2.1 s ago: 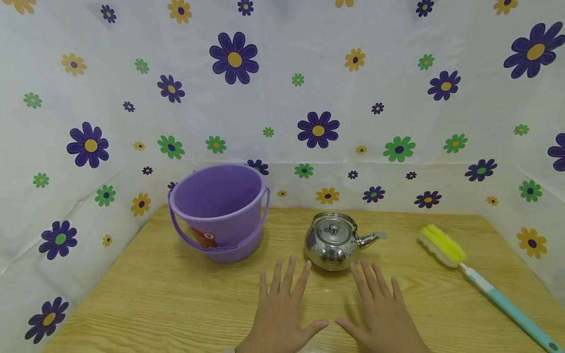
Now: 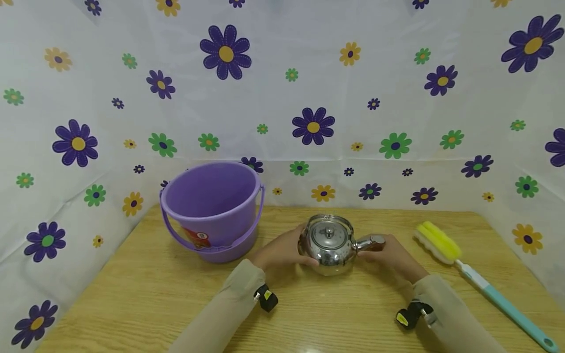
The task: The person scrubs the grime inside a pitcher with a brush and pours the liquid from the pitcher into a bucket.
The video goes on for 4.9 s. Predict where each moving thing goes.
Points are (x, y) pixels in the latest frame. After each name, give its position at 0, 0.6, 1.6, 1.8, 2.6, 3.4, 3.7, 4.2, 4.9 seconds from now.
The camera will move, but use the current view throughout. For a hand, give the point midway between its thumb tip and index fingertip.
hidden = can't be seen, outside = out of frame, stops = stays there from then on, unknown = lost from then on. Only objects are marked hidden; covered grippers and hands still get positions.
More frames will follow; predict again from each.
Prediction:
stainless steel teapot: (329, 245) (332, 268) stops
round steel teapot lid: (329, 234) (332, 258) (333, 259) (332, 260) (330, 260) (330, 259) (331, 259) (331, 257) (331, 255)
left hand: (306, 237) (306, 260) (301, 258) (298, 255) (302, 256) stops
right hand: (344, 245) (349, 265) (353, 263) (363, 257) (317, 252) (317, 252) (317, 252) (317, 249) (317, 246)

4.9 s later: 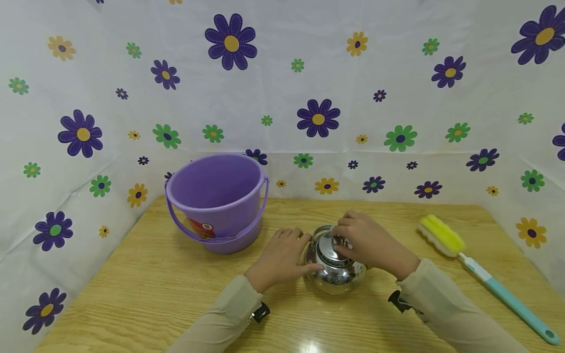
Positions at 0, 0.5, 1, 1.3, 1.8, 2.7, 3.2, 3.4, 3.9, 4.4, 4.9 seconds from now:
round steel teapot lid: (335, 247) (335, 247) (338, 245) (349, 243) (398, 240) (437, 276) (435, 282) stops
right hand: (321, 238) (322, 240) (325, 240) (335, 239) (383, 237) (414, 271) (412, 277) (412, 277) (410, 271) (384, 252) (349, 250)

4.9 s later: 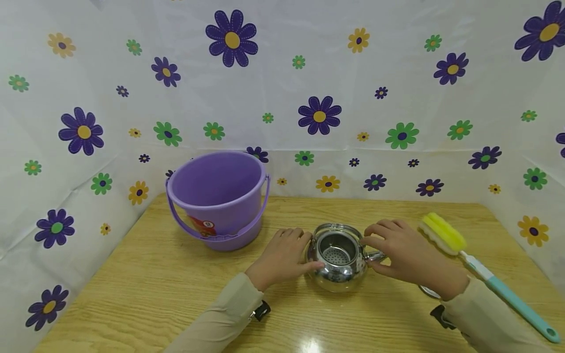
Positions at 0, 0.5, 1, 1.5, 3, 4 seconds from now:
perforated steel strainer cup: (337, 250) (337, 250) (335, 251) (335, 250) (337, 247) (381, 215)
right hand: (350, 248) (332, 256) (333, 262) (332, 259) (336, 255) (372, 228)

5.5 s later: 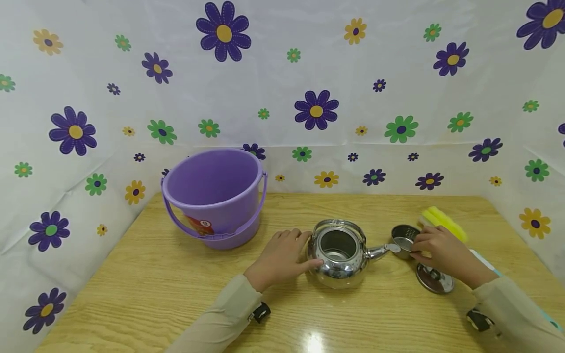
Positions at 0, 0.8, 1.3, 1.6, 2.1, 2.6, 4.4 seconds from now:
yellow sponge brush with teal handle: (481, 261) (481, 261) (481, 261) (481, 261) (481, 261) (482, 266) (502, 219)
right hand: (395, 251) (391, 244) (409, 229) (435, 235) (453, 247) (452, 252) (466, 213)

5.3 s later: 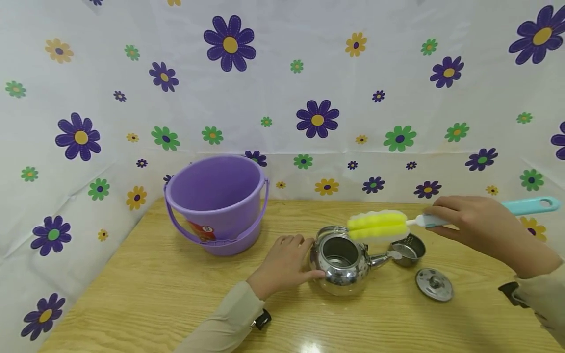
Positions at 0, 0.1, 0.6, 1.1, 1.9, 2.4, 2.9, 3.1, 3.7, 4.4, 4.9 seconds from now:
yellow sponge brush with teal handle: (446, 219) (437, 218) (405, 219) (387, 224) (380, 235) (377, 234) (370, 234) (369, 232) (360, 221) (358, 217) (364, 218)
right hand: (410, 219) (400, 220) (376, 226) (361, 229) (352, 240) (351, 238) (351, 238) (351, 238) (346, 233) (344, 221) (351, 225)

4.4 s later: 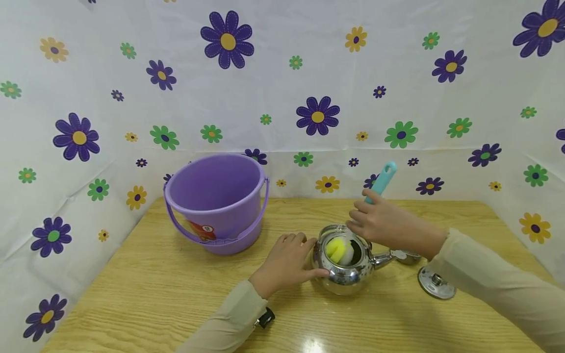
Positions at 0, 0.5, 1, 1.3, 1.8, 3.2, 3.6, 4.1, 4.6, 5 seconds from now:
yellow sponge brush with teal handle: (359, 216) (365, 216) (366, 220) (368, 222) (358, 222) (352, 227) (349, 219) (364, 222) (370, 231) (364, 222)

